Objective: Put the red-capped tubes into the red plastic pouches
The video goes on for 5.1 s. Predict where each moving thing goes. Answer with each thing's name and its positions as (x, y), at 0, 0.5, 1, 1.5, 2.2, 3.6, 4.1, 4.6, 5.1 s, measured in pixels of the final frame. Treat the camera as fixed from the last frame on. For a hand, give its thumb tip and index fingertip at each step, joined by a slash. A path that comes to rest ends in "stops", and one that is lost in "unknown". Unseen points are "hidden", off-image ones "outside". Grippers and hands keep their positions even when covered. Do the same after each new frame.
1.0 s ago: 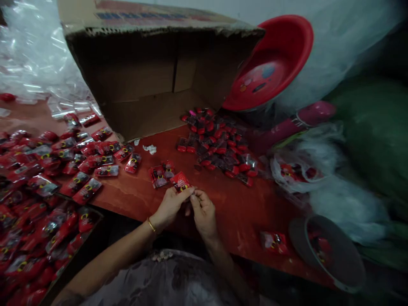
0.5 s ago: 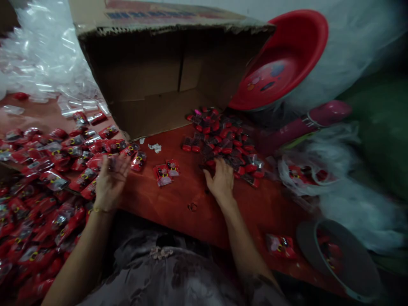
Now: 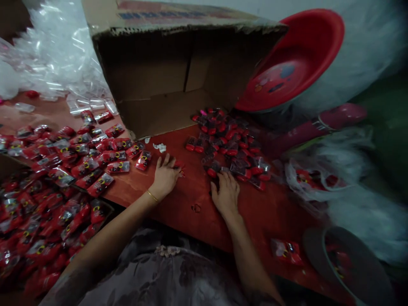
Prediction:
red plastic pouch: (178, 168) (189, 169) (193, 175) (188, 176) (181, 176) (180, 176) (177, 177) (175, 174) (180, 176)
red-capped tube: hidden (214, 168) (214, 168) (207, 174) (207, 193) (191, 190) (186, 193) (181, 188) (186, 186)
left hand: (181, 174)/(183, 170) (187, 176)/(187, 166) (197, 177)/(193, 180) (188, 170)/(186, 174) (181, 171)/(180, 178) (194, 182)/(196, 184) (191, 181)/(190, 183) (187, 180)/(195, 180) (188, 180)/(196, 187)
right hand: (214, 181)/(216, 174) (192, 176)/(187, 178) (201, 180)/(195, 180) (207, 180)/(208, 169) (203, 197)/(204, 185) (187, 194)/(191, 184) (181, 196)/(184, 185) (187, 191)/(184, 197) (188, 189)/(185, 195)

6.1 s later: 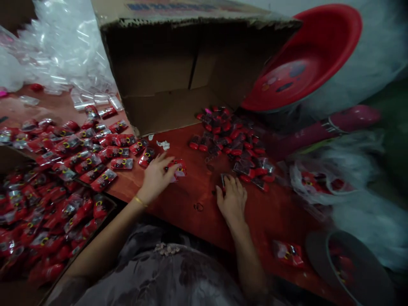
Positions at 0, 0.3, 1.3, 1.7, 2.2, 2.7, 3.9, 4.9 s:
red plastic pouch: (178, 169) (181, 172) (192, 169) (195, 171) (207, 174) (195, 172) (195, 179) (192, 176)
red-capped tube: (225, 180) (225, 182) (226, 187) (226, 187) (226, 187) hidden (207, 200) (198, 193)
left hand: (174, 163)/(173, 158) (183, 173)/(184, 172) (193, 173)/(194, 166) (193, 172)/(188, 179) (194, 171)/(197, 171) (201, 170)/(195, 175) (203, 179)/(199, 184) (205, 186)/(202, 192)
right hand: (220, 186)/(223, 176) (214, 188)/(216, 181) (199, 177)/(193, 179) (205, 175)/(199, 183) (215, 175)/(208, 185) (224, 185)/(212, 176) (212, 204)/(210, 211) (202, 193)/(198, 202)

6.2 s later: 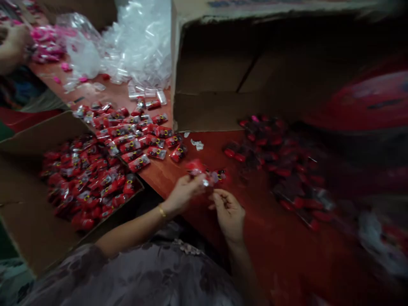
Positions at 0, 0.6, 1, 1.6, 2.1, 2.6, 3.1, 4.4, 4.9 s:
red plastic pouch: hidden (221, 176) (228, 177) (248, 188) (239, 199) (238, 187) (234, 180) (227, 180) (231, 180)
red-capped tube: hidden hidden hidden (273, 197) (273, 197) (273, 197) (264, 195) (248, 200) (248, 201)
left hand: (202, 174)/(203, 178) (219, 175)/(218, 164) (227, 176)/(225, 177) (257, 193)/(246, 195) (244, 190)/(237, 193) (249, 193)/(240, 191) (244, 180)/(233, 180) unknown
right hand: (218, 194)/(216, 193) (251, 176)/(250, 165) (260, 201)/(253, 188) (263, 192)/(251, 197) (251, 190)/(245, 187) (245, 193)/(240, 204) (256, 194)/(264, 200) (243, 201)/(237, 198) (243, 204)/(236, 198)

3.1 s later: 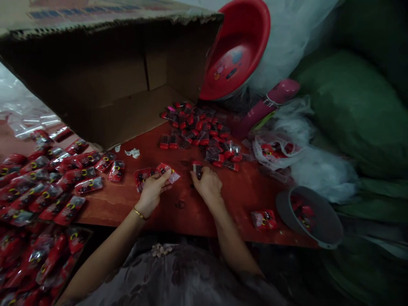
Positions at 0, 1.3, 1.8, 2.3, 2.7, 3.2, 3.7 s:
red plastic pouch: (168, 173) (164, 177) (165, 176) (111, 176) hidden hidden hidden
red-capped tube: (198, 170) (180, 186) (178, 187) (120, 179) hidden hidden hidden
red plastic pouch: hidden hidden hidden (156, 177) (155, 178) (161, 175) (166, 183)
right hand: (194, 172)/(202, 172) (180, 187)/(178, 186) (180, 190)/(177, 186) (174, 170)/(180, 166) (193, 177)/(194, 170) (175, 187)/(173, 180) (172, 181)/(173, 191)

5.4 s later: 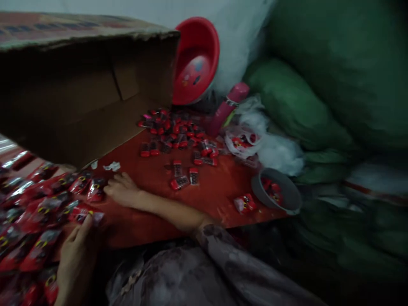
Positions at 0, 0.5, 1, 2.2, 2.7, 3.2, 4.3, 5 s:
red plastic pouch: (87, 215) hidden hidden (160, 182) (152, 186) (155, 189) (146, 187) (147, 183)
red-capped tube: (179, 182) (179, 182) (179, 182) hidden (178, 184) (172, 202) (162, 193) (161, 192)
right hand: (110, 190)/(111, 193) (123, 184)/(125, 183) (248, 155)/(248, 154) (171, 188)/(169, 189) (179, 186)/(181, 180) (174, 201)/(174, 202) (162, 196)/(162, 195) (159, 198)/(159, 195)

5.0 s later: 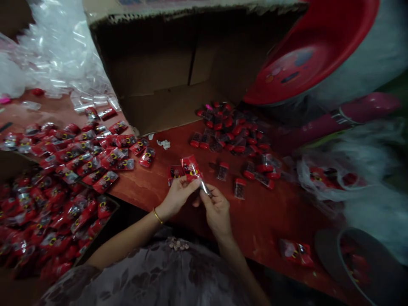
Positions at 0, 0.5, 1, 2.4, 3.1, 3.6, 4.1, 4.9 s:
red plastic pouch: (191, 169) (188, 171) (102, 156) hidden hidden hidden hidden hidden
red-capped tube: (201, 184) (198, 184) (115, 158) hidden hidden hidden hidden hidden
red plastic pouch: (175, 174) (175, 174) (175, 174) (198, 170) (197, 170) (200, 176) (199, 180) (197, 171)
red-capped tube: (222, 170) (222, 170) (221, 170) (224, 171) (222, 170) (220, 199) (213, 198) (215, 185)
left hand: (201, 179)/(204, 183) (200, 179)/(202, 183) (104, 154)/(122, 156) (199, 174)/(198, 165) (199, 167)/(192, 169) (200, 171)/(195, 172) (205, 178)/(200, 176) (212, 180)/(208, 181)
right hand: (199, 190)/(198, 186) (197, 189)/(197, 188) (209, 177)/(214, 173) (201, 178)/(196, 184) (213, 172)/(218, 166) (219, 201)/(213, 197) (211, 199)/(206, 196) (208, 186)/(207, 186)

